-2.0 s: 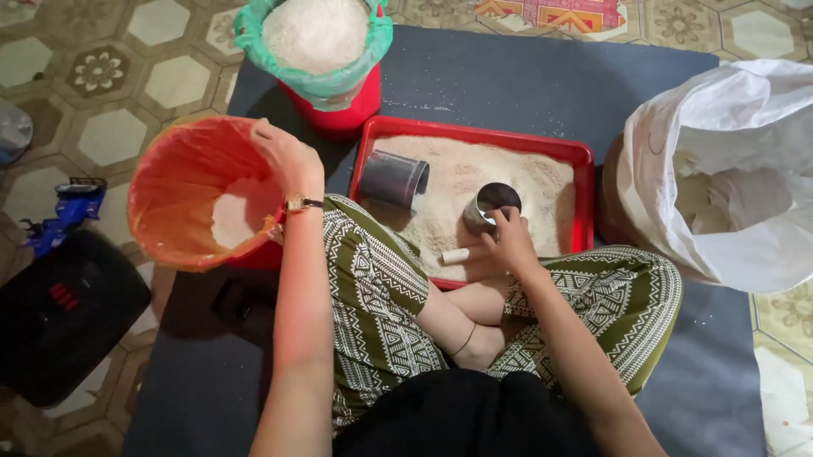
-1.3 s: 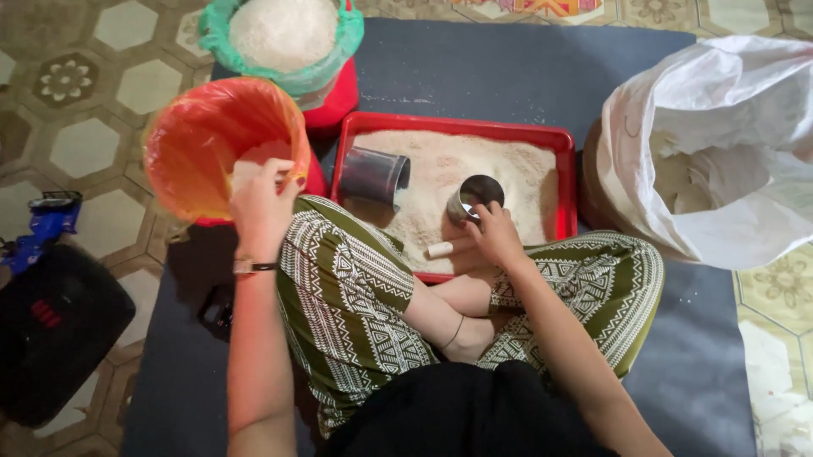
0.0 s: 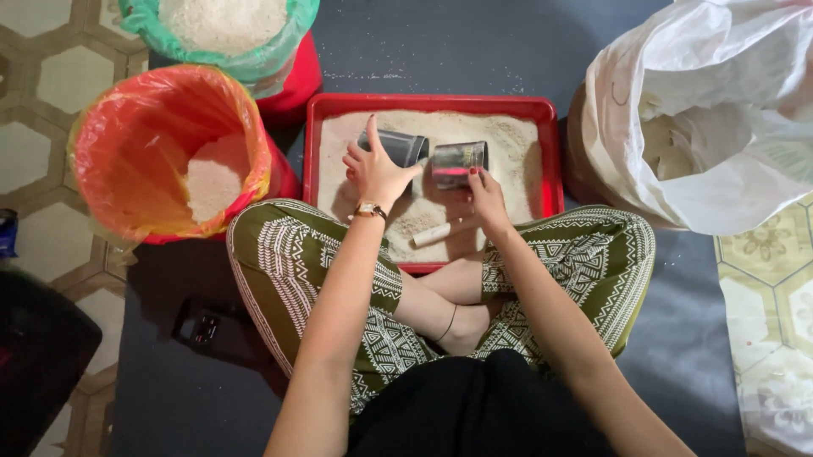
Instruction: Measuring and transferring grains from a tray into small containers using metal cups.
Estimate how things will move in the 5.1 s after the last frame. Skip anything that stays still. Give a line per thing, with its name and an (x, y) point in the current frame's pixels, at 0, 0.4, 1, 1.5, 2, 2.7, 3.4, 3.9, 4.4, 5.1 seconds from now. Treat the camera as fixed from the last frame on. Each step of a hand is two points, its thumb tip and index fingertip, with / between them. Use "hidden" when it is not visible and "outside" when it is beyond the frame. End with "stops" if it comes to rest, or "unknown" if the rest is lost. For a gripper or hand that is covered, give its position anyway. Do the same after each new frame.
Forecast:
large dark metal cup: (396, 151) (374, 138) (408, 133) (414, 122) (358, 135) (344, 167) stops
small shiny metal cup: (460, 164) (455, 159) (436, 174) (425, 178) (425, 178) (425, 178) (449, 168) (452, 152) (331, 111) (164, 137)
white leveling tube: (445, 231) (445, 231) (445, 231) (442, 232) (455, 191) (435, 186) (443, 228) (443, 228) (437, 230) (431, 230)
left hand: (421, 168)/(373, 118) (387, 147)/(314, 123) (434, 174)/(394, 111) (431, 170)/(411, 116) (386, 151)/(330, 112) (409, 156)/(387, 124) (438, 196)/(430, 140) (462, 189)/(436, 126) (398, 133)/(320, 103) (141, 144)/(174, 135)
right hand: (472, 169)/(466, 170) (449, 178)/(458, 183) (435, 207)/(433, 185) (450, 226)/(453, 217) (463, 201)/(466, 185) (449, 189)/(438, 171) (449, 197)/(451, 189) (468, 176)/(479, 150) (447, 220)/(445, 198) (441, 226)/(438, 209)

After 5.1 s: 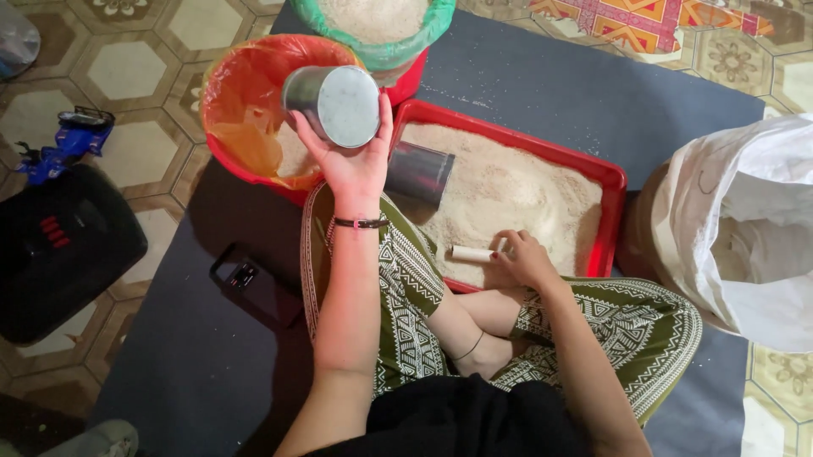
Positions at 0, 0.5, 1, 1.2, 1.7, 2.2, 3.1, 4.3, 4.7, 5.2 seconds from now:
small shiny metal cup: (333, 103) (521, 172) (542, 211) (547, 210) (550, 211) (556, 212) (555, 205) stops
white leveling tube: (486, 256) (514, 258) stops
red bucket with orange bag liner: (273, 114) (273, 114) (273, 114) (273, 114) (294, 112) (304, 117) (314, 114) (278, 170) stops
red bucket of rice with green bag liner: (375, 25) (375, 25) (375, 25) (375, 25) (375, 25) (375, 25) (375, 25) (375, 25) (395, 5) (361, 42)
left hand: (297, 103)/(309, 104) (533, 199)/(495, 145) (448, 151)/(429, 108) (289, 114)/(240, 111) (204, 156)/(206, 150) (188, 192)/(191, 194) (394, 117)/(387, 97) (385, 118)/(378, 94) (414, 47)/(399, 36) (412, 84)/(402, 69)
right hand: (497, 256)/(497, 239) (535, 215)/(547, 194) (519, 226)/(528, 228) (521, 228)/(524, 225) (526, 229)/(527, 224) (530, 229)/(531, 222) (520, 232)/(532, 218) (519, 231)/(529, 227) (534, 233)/(539, 224) (524, 230)/(535, 227)

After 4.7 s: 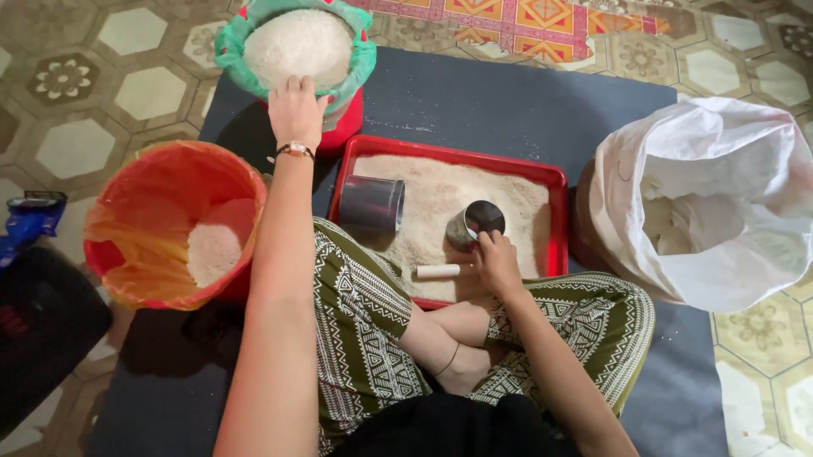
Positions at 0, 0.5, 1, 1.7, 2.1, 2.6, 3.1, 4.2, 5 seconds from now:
small shiny metal cup: (476, 225) (475, 226) (478, 226) (496, 228) (496, 228) (496, 228) (496, 228) (496, 228) (491, 233)
red bucket of rice with green bag liner: (297, 62) (267, 103) (274, 119) stops
left hand: (324, 96)/(307, 89) (329, 131)/(314, 119) (371, 161)/(354, 140) (342, 182)/(328, 196) (353, 228)/(352, 219) (316, 258)/(323, 251) (278, 286)/(298, 276) (395, 295)/(388, 290) (411, 228)/(356, 187)
right hand: (475, 249)/(478, 240) (466, 248)/(475, 243) (468, 246)/(478, 244) (544, 255)/(545, 240) (672, 324)/(657, 313) (662, 321)/(643, 311) (678, 317)/(652, 309) (477, 308)/(500, 304) (485, 253)/(491, 252)

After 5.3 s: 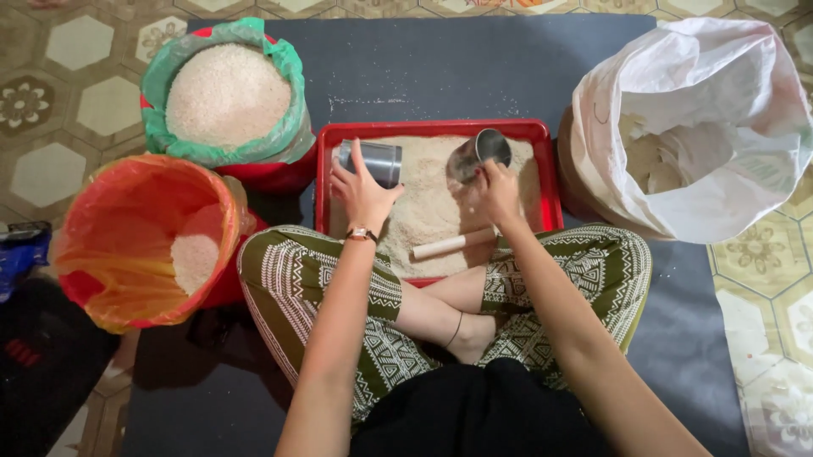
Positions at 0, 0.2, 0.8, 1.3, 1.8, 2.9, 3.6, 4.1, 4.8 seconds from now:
large dark metal cup: (371, 164) (383, 166) (410, 179) (378, 161) (395, 159) (369, 167) (360, 198) stops
small shiny metal cup: (480, 155) (455, 176) (469, 189) (443, 187) (442, 188) (439, 185) (439, 185) (444, 186) (336, 189)
white leveling tube: (453, 242) (453, 242) (453, 242) (453, 242) (453, 242) (448, 213) (443, 224) (478, 222) (473, 223)
left hand: (401, 188)/(354, 140) (410, 188)/(362, 142) (430, 189)/(376, 156) (382, 165)/(328, 168) (422, 183)/(362, 142) (397, 179)/(345, 150) (417, 164)/(400, 146) (462, 209)/(434, 161) (359, 192)/(282, 176)
right hand: (476, 172)/(480, 172) (462, 186)/(466, 191) (487, 193)/(479, 200) (447, 207)/(445, 207) (440, 218)/(438, 202) (456, 222)/(454, 212) (449, 228)/(449, 221) (475, 232)/(473, 219) (470, 233)/(471, 221)

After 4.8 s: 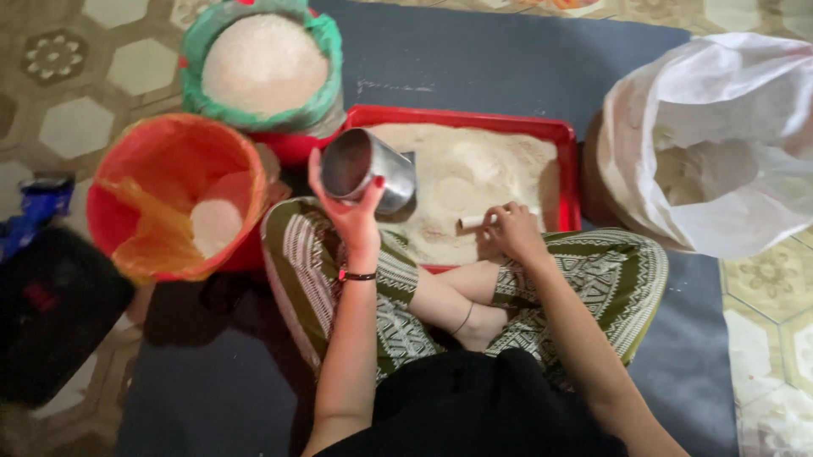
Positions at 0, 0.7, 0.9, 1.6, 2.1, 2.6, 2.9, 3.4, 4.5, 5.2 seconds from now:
large dark metal cup: (404, 178) (404, 178) (404, 178) (404, 178) (404, 178) (404, 178) (404, 178) (404, 178) (441, 164) (392, 139)
small shiny metal cup: (366, 170) (194, 187) (195, 185) (478, 213) (480, 194) (479, 196) (483, 195) (509, 186) (494, 178) (427, 219)
white leveling tube: (492, 220) (487, 222) (486, 222) hidden hidden hidden hidden (512, 215) stops
left hand: (388, 175)/(314, 152) (134, 214)/(177, 186) (136, 210)/(176, 186) (489, 243)/(473, 178) (173, 199)/(93, 206) (79, 223)/(75, 221) (79, 239)/(84, 226) (18, 272)/(5, 277) (464, 183)/(417, 137) (384, 135)/(342, 153)
right hand: (487, 230)/(488, 219) (486, 232)/(486, 220) (487, 232)/(486, 222) (465, 249)/(471, 216) (483, 214)/(484, 209) (482, 216)/(487, 214) (484, 213)/(489, 210) (506, 203)/(508, 198) (504, 189)/(498, 191) (438, 239)/(432, 236)

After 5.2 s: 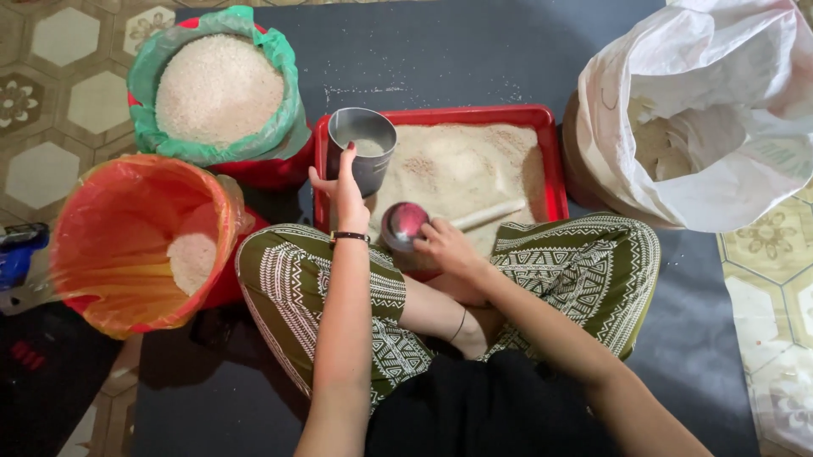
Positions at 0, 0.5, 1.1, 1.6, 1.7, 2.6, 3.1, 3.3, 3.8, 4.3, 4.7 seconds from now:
large dark metal cup: (360, 149) (374, 142) (415, 146) (406, 141) (416, 144) (368, 180) (370, 178) (365, 177) (354, 194) stops
small shiny metal cup: (405, 226) (437, 173) (442, 181) (442, 181) (442, 181) (442, 181) (442, 181) (442, 181) (442, 181) (440, 181) (396, 163)
white leveling tube: (488, 215) (488, 215) (488, 218) (489, 223) (487, 223) (489, 216) (449, 147) (442, 159) (455, 215) (460, 227) (445, 228)
left hand: (350, 145)/(311, 167) (392, 149)/(325, 142) (439, 185)/(405, 130) (433, 178)/(395, 134) (440, 182)/(408, 136) (400, 175)/(358, 160) (394, 157)/(365, 155) (400, 155)/(372, 149) (439, 174)/(412, 150) (459, 201)/(426, 152) (421, 167)/(360, 134)
right hand: (422, 242)/(415, 241) (445, 204)/(441, 195) (465, 229)/(466, 210) (483, 225)/(480, 210) (483, 223)/(480, 210) (488, 218)/(486, 207) (454, 155)/(453, 141) (452, 166)/(448, 154) (452, 215)/(452, 207) (456, 233)/(456, 216) (458, 234)/(457, 218)

